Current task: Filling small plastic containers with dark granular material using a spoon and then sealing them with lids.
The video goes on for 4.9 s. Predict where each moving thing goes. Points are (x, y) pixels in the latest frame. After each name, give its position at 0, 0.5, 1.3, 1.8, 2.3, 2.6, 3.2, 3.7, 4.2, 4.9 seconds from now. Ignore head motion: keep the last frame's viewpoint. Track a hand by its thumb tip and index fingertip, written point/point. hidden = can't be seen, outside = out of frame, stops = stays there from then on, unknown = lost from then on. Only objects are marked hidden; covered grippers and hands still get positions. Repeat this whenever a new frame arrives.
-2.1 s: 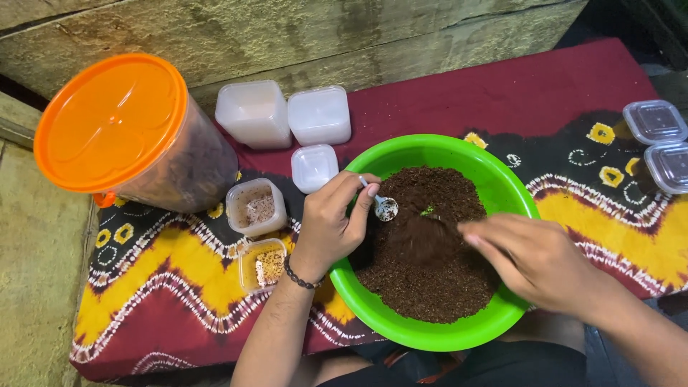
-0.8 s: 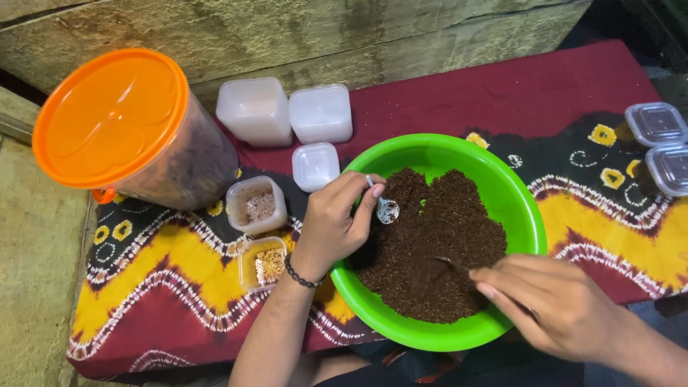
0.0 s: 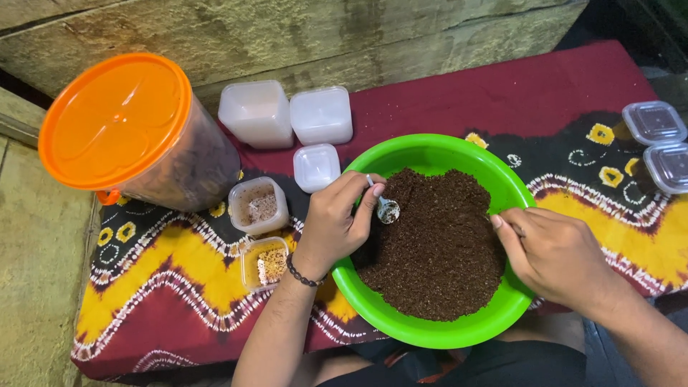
metal spoon: (490, 217) (471, 225) (456, 274) (481, 227) (499, 210) (482, 228) (460, 215) (445, 255) (467, 212) (416, 219)
right hand: (496, 222)/(506, 234) (461, 222)/(459, 249) (469, 290)/(461, 284) (483, 238)/(492, 238) (500, 208)/(515, 218) (467, 221)/(481, 245) (462, 190)/(457, 213) (450, 258)/(445, 270) (475, 206)/(467, 212) (422, 204)/(418, 225)

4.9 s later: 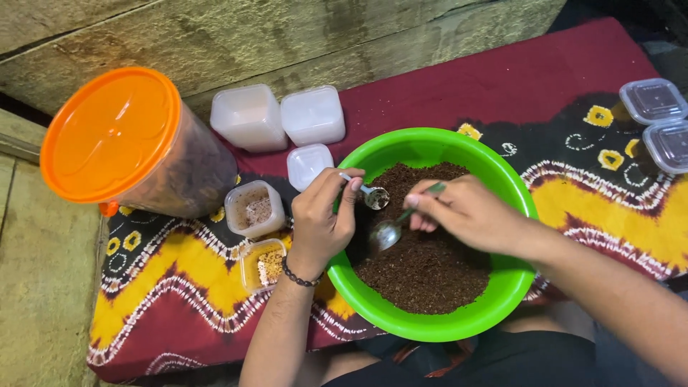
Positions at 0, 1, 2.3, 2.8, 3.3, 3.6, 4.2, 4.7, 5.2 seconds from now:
green plastic bowl: (431, 235) (431, 239) (439, 112) (441, 113) (442, 110) (441, 110) (444, 110) (442, 109) (438, 109)
metal spoon: (406, 216) (503, 197) (499, 86) (500, 90) (498, 91) (496, 93) (486, 99) (495, 95) (497, 91)
small white plastic spoon: (364, 189) (361, 188) (366, 110) (372, 114) stops
small clear square container: (263, 267) (263, 267) (263, 267) (263, 267) (263, 267) (263, 267) (265, 269) (337, 248) (369, 127)
left hand: (355, 180)/(362, 179) (353, 169)/(356, 170) (347, 103)/(355, 92) (362, 106)/(355, 95) (393, 227)/(355, 193) (324, 270)/(296, 254) (291, 274)/(236, 258) (364, 272)/(297, 235) (396, 151)/(337, 119)
right hand: (411, 200)/(410, 221) (539, 185)/(509, 164) (551, 53)/(518, 46) (543, 56)/(515, 49) (543, 56)/(516, 54) (540, 62)/(515, 59) (537, 70)/(508, 62) (539, 64)/(514, 63) (524, 70)/(516, 70)

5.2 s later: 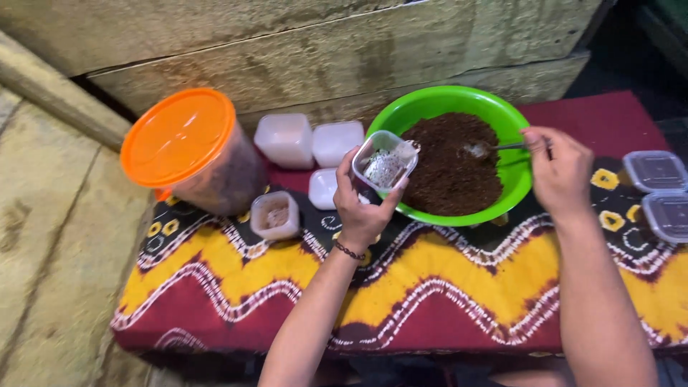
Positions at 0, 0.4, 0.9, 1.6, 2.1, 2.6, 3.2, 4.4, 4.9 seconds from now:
metal spoon: (505, 147) (493, 141) (493, 167) (498, 162) (506, 154) (493, 153) (503, 151) (457, 184) (478, 186)
small clear square container: (384, 162) (396, 176) (404, 178) (411, 179) (414, 178) (416, 178) (417, 180) (419, 180) (423, 193)
left hand: (403, 186)/(356, 152) (412, 194)/(372, 159) (421, 196)/(379, 158) (426, 197)/(388, 164) (430, 196)/(394, 163) (430, 196)/(395, 163) (430, 197)/(396, 163) (432, 201)/(398, 164) (431, 216)/(402, 172)
right hand: (530, 132)/(525, 131) (504, 147)/(499, 142) (499, 154)/(493, 161) (521, 145)/(512, 151) (532, 139)/(525, 147) (514, 144)/(510, 149) (535, 137)/(531, 144) (485, 195)/(481, 192) (519, 188)/(514, 185)

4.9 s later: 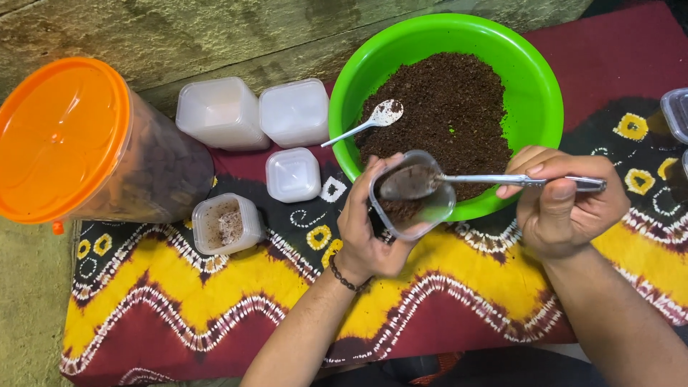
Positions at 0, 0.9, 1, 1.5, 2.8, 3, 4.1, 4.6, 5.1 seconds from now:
metal spoon: (489, 180) (456, 245) (453, 247) (453, 247) (461, 233) (460, 232) (462, 234) stops
small clear square container: (412, 195) (393, 234) (390, 234) (393, 233) (396, 238) (398, 241) (394, 233) (397, 227) (399, 216)
left hand: (424, 223)/(380, 168) (357, 222)/(418, 205) (355, 218)/(417, 210) (359, 218)/(420, 209) (361, 218)/(422, 212) (363, 221)/(425, 215) (359, 216)/(416, 206) (360, 216)/(412, 198) (364, 224)/(406, 183)
right hand: (553, 187)/(539, 174) (499, 285)/(489, 262) (495, 294)/(485, 266) (496, 282)/(487, 265) (525, 249)/(506, 242) (521, 248)/(502, 241) (516, 261)/(494, 239) (509, 260)/(498, 241) (511, 261)/(501, 240)

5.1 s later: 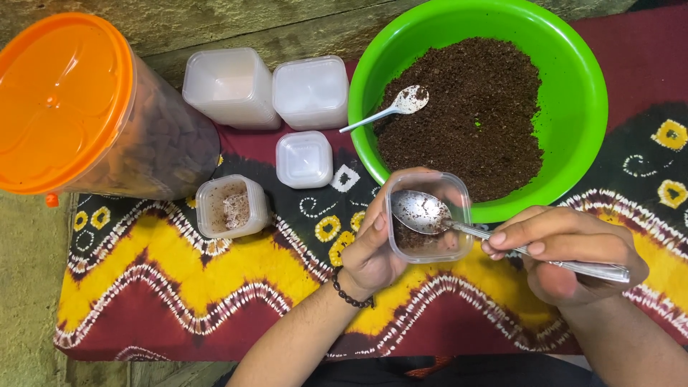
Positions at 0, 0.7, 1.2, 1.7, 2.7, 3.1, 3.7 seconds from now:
metal spoon: (499, 240) (522, 245) (512, 254) (512, 252) (577, 76) (560, 88) (534, 139)
small clear square container: (428, 217) (449, 226) (446, 235) (446, 234) (401, 179) (402, 179) (411, 181)
left hand: (389, 224)/(436, 180) (433, 270)/(435, 182) (449, 268)/(411, 208) (455, 264)/(407, 217) (427, 212)/(362, 167) (429, 212)/(365, 167) (437, 211)/(377, 170)
right hand: (552, 277)/(538, 251) (634, 294)/(588, 250) (608, 310)/(557, 271) (610, 306)/(560, 261) (612, 86)/(593, 85) (592, 92)/(573, 91) (557, 119)/(537, 130)

